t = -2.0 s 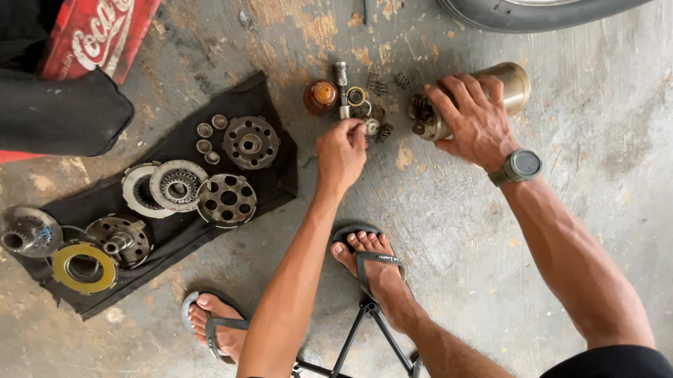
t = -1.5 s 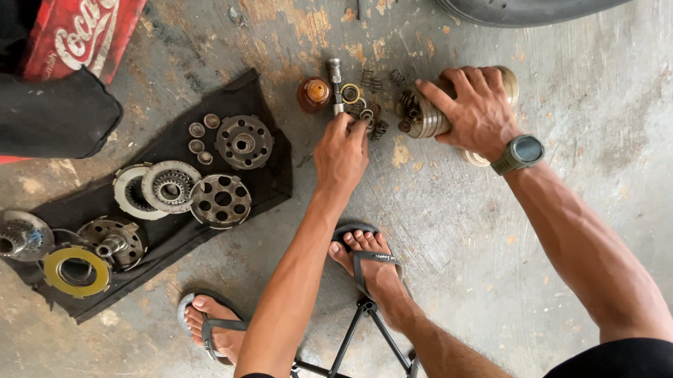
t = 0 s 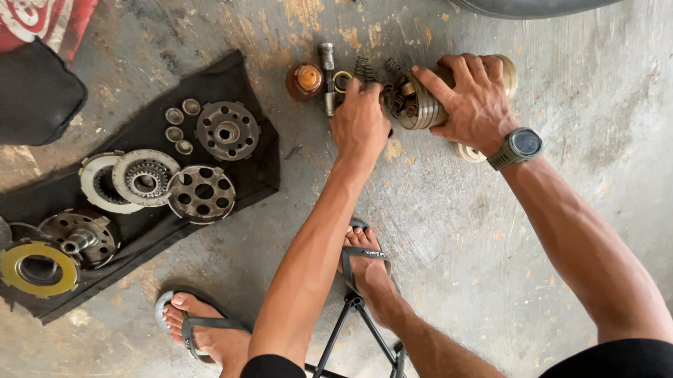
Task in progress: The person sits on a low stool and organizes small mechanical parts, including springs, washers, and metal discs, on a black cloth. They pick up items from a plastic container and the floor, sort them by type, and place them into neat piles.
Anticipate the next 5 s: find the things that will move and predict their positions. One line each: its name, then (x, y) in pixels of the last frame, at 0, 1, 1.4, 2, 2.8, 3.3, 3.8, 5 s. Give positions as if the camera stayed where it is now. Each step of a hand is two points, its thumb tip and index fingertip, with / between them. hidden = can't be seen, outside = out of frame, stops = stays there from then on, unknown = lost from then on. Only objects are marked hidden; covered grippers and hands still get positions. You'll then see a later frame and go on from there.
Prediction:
small metal spring cup: hidden hidden hidden hidden hidden hidden (386, 110) (201, 97)
left hand: (376, 107)/(376, 87) (397, 109)/(391, 90) (400, 116)/(388, 108) (393, 118)/(386, 117) (390, 128)/(379, 119) (391, 117)/(389, 110) (392, 111)/(390, 102) (201, 92)/(195, 88)
right hand: (432, 126)/(418, 65) (433, 126)/(418, 66) (430, 126)/(418, 65) (425, 124)/(418, 62) (426, 122)/(417, 63) (414, 142)/(411, 65) (393, 117)/(397, 103) (400, 144)/(409, 68)

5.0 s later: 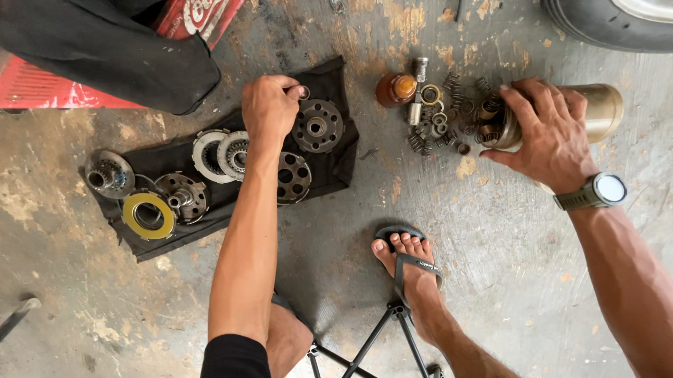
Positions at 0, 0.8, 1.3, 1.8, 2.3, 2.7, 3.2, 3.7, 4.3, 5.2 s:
left hand: (302, 88)/(297, 84) (447, 129)/(447, 120) (473, 119)/(467, 110) (481, 120)/(471, 109) (477, 126)/(464, 117) (453, 123)/(453, 116) (497, 110)/(488, 105) (453, 128)/(471, 116) (493, 115)/(480, 127) (491, 118)/(478, 124)
right hand: (479, 161)/(504, 88) (479, 152)/(500, 90) (488, 154)/(503, 92) (487, 150)/(504, 90) (491, 148)/(508, 93) (490, 153)/(510, 93) (497, 154)/(518, 93) (496, 155)/(520, 91) (493, 152)/(517, 94) (496, 152)/(518, 88)

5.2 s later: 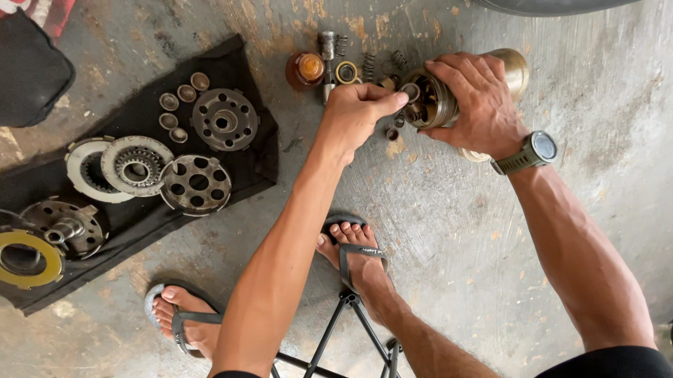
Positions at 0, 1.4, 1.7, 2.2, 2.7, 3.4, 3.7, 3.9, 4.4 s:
small metal spring cup: (410, 92) (249, 144) (308, 139) (355, 123) hidden hidden hidden hidden hidden
left hand: (406, 98)/(394, 106) (248, 145)/(234, 141) (309, 143)/(302, 132) (356, 128)/(360, 115) (419, 111)/(423, 101) (408, 118)/(418, 106) (409, 111)/(434, 88) (420, 108)/(439, 82) (428, 102)/(419, 106)
right hand: (417, 132)/(428, 64) (412, 137)/(423, 68) (415, 136)/(426, 70) (425, 135)/(437, 67) (424, 139)/(438, 76) (430, 140)/(446, 76) (434, 137)/(455, 67) (432, 137)/(453, 67) (426, 137)/(429, 80)

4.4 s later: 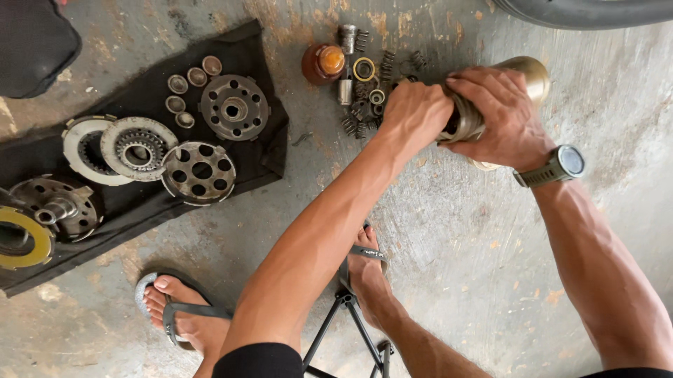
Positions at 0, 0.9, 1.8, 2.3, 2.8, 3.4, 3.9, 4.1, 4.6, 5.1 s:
left hand: (445, 104)/(436, 107) (439, 110)/(436, 111) (425, 111)/(441, 85) (443, 107)/(446, 98) (419, 127)/(419, 117) (437, 122)/(444, 100) (436, 112)/(431, 113) (439, 109)/(436, 99) (429, 117)/(433, 103) (453, 120)/(450, 108)
right hand: (442, 139)/(452, 80) (439, 139)/(441, 82) (439, 144)/(448, 79) (448, 140)/(456, 76) (439, 140)/(446, 77) (452, 146)/(473, 73) (449, 148)/(465, 82) (447, 145)/(460, 84) (447, 142)/(466, 79) (447, 143)/(463, 77)

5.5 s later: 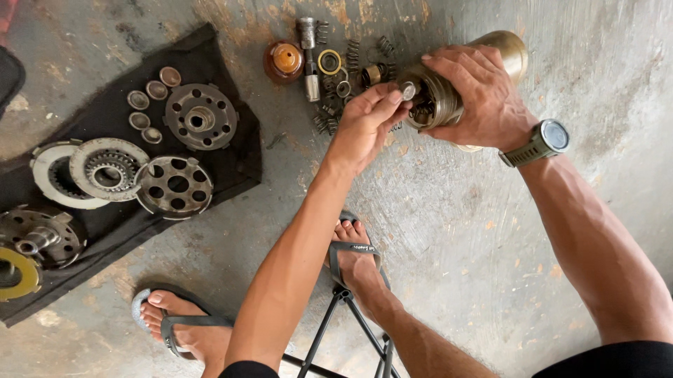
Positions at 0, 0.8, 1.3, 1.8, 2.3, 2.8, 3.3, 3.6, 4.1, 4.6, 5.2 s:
translucent plastic jar: (463, 82) (455, 83) (455, 83) (455, 83) (455, 83) (455, 83) (464, 82) (482, 87) (490, 53) (494, 58) (494, 58)
small metal spring cup: hidden (378, 129) (397, 128) (239, 123) (200, 65) stops
small shiny metal cup: (408, 91) (365, 125) (363, 131) hidden hidden hidden hidden (384, 100) stops
left hand: (398, 102)/(399, 96) (365, 140)/(365, 133) (346, 144)/(352, 134) (360, 129)/(362, 124) (406, 143)/(406, 141) (398, 126)/(389, 121) (426, 120)/(424, 110) (457, 95)/(468, 73) (331, 136)/(334, 119) (335, 120)/(331, 109) (322, 103)/(313, 94)
right hand: (421, 129)/(425, 60) (376, 147)/(376, 115) (396, 151)/(393, 110) (240, 143)/(233, 113) (202, 81)/(185, 58) (360, 125)/(329, 88) (436, 118)/(435, 61) (443, 116)/(490, 52) (472, 82)/(541, 40) (418, 121)/(454, 106) (386, 72)/(381, 51)

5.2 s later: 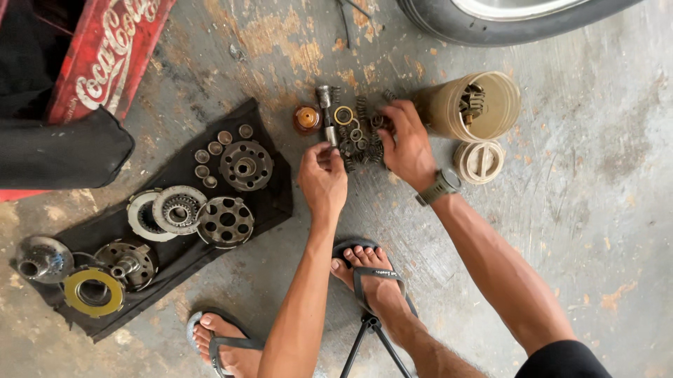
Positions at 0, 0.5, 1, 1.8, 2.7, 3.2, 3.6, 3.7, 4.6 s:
brass bushing: (379, 122) (398, 132) (485, 108) hidden hidden hidden hidden hidden hidden
steel coil spring: hidden hidden hidden (403, 101) (334, 186) (246, 377) hidden hidden hidden
left hand: (338, 151)/(330, 145) (346, 156)/(342, 145) (368, 75)/(370, 65) (402, 100)/(395, 64) (336, 191)/(329, 174) unknown
right hand: (386, 124)/(380, 108) (400, 143)/(410, 118) (485, 109)/(488, 115) (480, 142)/(506, 101) (344, 197)/(341, 170) (318, 342)/(279, 301) unknown

